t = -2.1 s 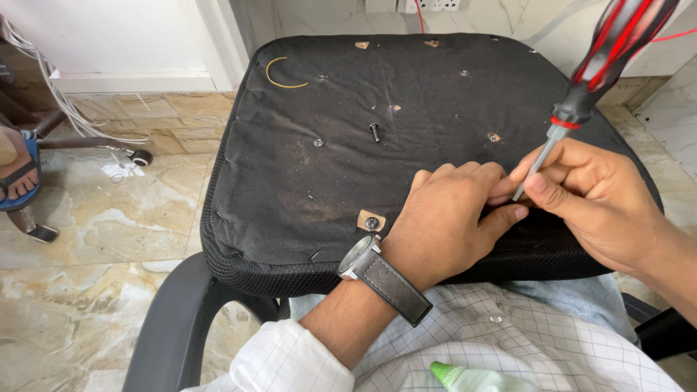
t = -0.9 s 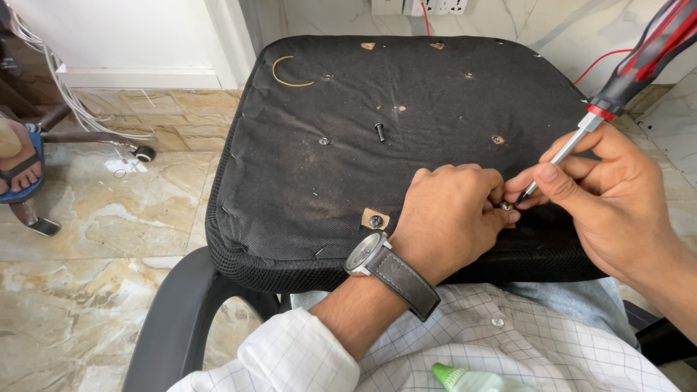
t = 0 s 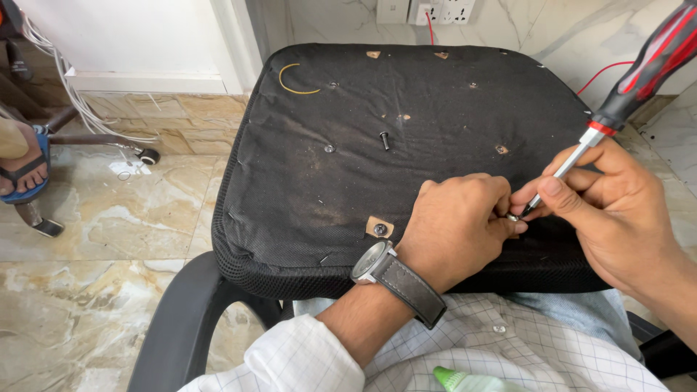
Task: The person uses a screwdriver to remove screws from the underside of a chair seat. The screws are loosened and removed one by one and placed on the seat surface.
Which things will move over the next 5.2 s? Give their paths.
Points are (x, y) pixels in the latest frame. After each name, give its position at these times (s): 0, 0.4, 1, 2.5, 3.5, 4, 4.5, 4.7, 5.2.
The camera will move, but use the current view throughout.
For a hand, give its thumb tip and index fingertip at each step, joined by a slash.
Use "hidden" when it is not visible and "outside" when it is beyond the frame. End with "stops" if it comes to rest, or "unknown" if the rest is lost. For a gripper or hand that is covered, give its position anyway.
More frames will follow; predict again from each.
red and black screwdriver: (613, 112) (619, 116) (624, 123) (581, 144) (593, 135) (573, 120) (565, 118) stops
left hand: (524, 227)/(501, 222) (530, 227)/(502, 222) (539, 232)/(502, 230) (529, 232)/(496, 229) (517, 234)/(502, 227) (524, 231)/(493, 223) (522, 230)/(492, 219) (527, 233)/(494, 214) (523, 236)/(506, 221)
right hand: (548, 181)/(545, 180) (550, 182)/(546, 179) (549, 184)/(548, 182) (536, 198)/(526, 192) (537, 195)/(523, 191) (535, 181)/(520, 182) (529, 178)/(532, 182) (535, 178)/(526, 183) (530, 184)/(527, 179)

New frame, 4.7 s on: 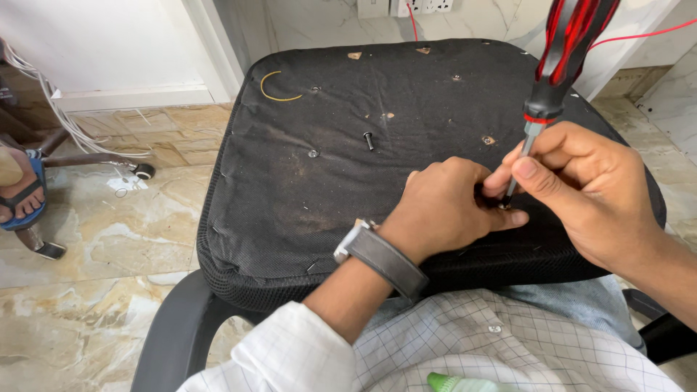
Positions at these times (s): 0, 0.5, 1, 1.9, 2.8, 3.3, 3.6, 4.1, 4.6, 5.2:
red and black screwdriver: (546, 101) (547, 103) (552, 117) (548, 103) (594, 113) (575, 116) (566, 111) (582, 116) (577, 117) (589, 125)
right hand: (523, 167)/(515, 172) (519, 173)/(517, 167) (521, 178)/(512, 177) (524, 171)/(521, 171) (529, 177)/(525, 172) (529, 176)/(512, 175) (526, 177)/(512, 174) (528, 177)/(528, 164) (526, 178)/(528, 175) (526, 180)/(519, 182)

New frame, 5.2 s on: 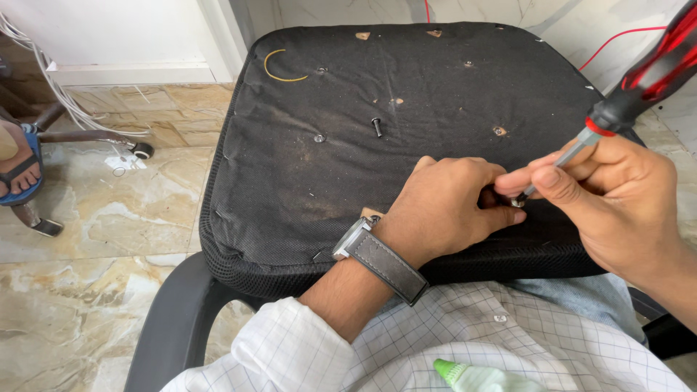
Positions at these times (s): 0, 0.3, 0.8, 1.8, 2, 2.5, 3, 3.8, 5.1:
red and black screwdriver: (613, 112) (600, 104) (584, 100) (614, 98) (615, 109) (617, 101) (640, 104) (610, 92) (620, 69)
long silver screw: (517, 203) (519, 204) (519, 203) (517, 203) (515, 200) (517, 204) (519, 200) (522, 196) (415, 147)
left hand: (525, 221)/(510, 201) (526, 222)/(508, 204) (527, 222)/(501, 207) (528, 217)/(502, 206) (530, 215)/(502, 206) (531, 223)/(506, 205) (528, 218)/(508, 197) (537, 214)/(499, 200) (404, 166)/(397, 148)
right hand: (541, 170)/(533, 172) (544, 170)/(526, 172) (548, 168)/(535, 171) (550, 164)/(528, 172) (547, 168)/(526, 166) (554, 168)/(532, 172) (557, 164)/(548, 163) (547, 164)/(542, 149) (561, 131)/(554, 134)

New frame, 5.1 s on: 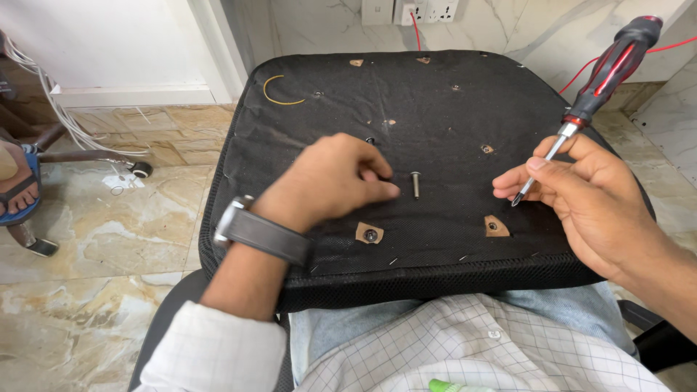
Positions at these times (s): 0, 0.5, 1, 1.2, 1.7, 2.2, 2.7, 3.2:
red and black screwdriver: (584, 106) (550, 119) (556, 122) (557, 118) (567, 90) (608, 75) (601, 94) (461, 135)
black padded chair seat: (418, 173) (418, 173) (418, 173) (417, 176) (429, 166) (447, 158) (433, 175) (433, 175)
left hand: (392, 194)/(385, 177) (456, 207)/(433, 167) (376, 163)/(360, 145) (315, 165)/(262, 129) (283, 155)/(248, 164) (315, 166)/(240, 143) (400, 234)/(389, 213) (424, 243)/(404, 229)
right hand: (536, 160)/(531, 163) (509, 183)/(507, 176) (507, 186)/(508, 180) (508, 180)/(510, 174) (526, 159)/(527, 155) (559, 137)/(562, 137) (536, 151)/(537, 145) (426, 188)/(425, 185)

